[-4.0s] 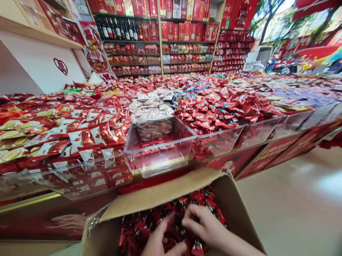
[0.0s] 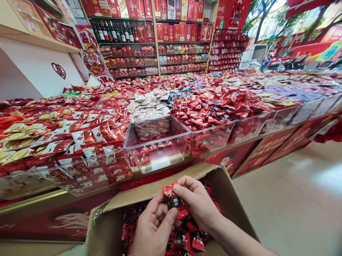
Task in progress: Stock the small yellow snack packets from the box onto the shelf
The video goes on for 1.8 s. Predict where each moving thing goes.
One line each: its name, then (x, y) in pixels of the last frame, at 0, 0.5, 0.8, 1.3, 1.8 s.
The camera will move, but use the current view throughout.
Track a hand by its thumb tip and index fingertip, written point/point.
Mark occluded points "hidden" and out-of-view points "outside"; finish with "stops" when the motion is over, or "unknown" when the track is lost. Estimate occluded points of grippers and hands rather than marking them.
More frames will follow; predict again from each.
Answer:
red and black candy packet: (171, 196) (162, 195) (158, 209) (163, 211) (171, 170)
left hand: (177, 206)/(168, 190) (167, 207)/(151, 186) (149, 206)/(146, 186) (154, 198)/(155, 188) (134, 211)/(128, 197)
right hand: (173, 187)/(176, 189) (173, 219)/(169, 214) (170, 218)/(158, 210) (180, 214)/(165, 215) (179, 158)/(178, 156)

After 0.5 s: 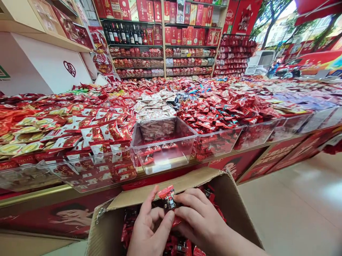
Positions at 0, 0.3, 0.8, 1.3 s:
red and black candy packet: (168, 198) (165, 212) (169, 215) (181, 173)
left hand: (174, 211)/(156, 187) (156, 208)/(151, 188) (160, 201)/(160, 190) (140, 213)/(134, 198)
right hand: (179, 225)/(176, 218) (176, 223)/(165, 214) (186, 219)/(173, 220) (190, 161)/(188, 159)

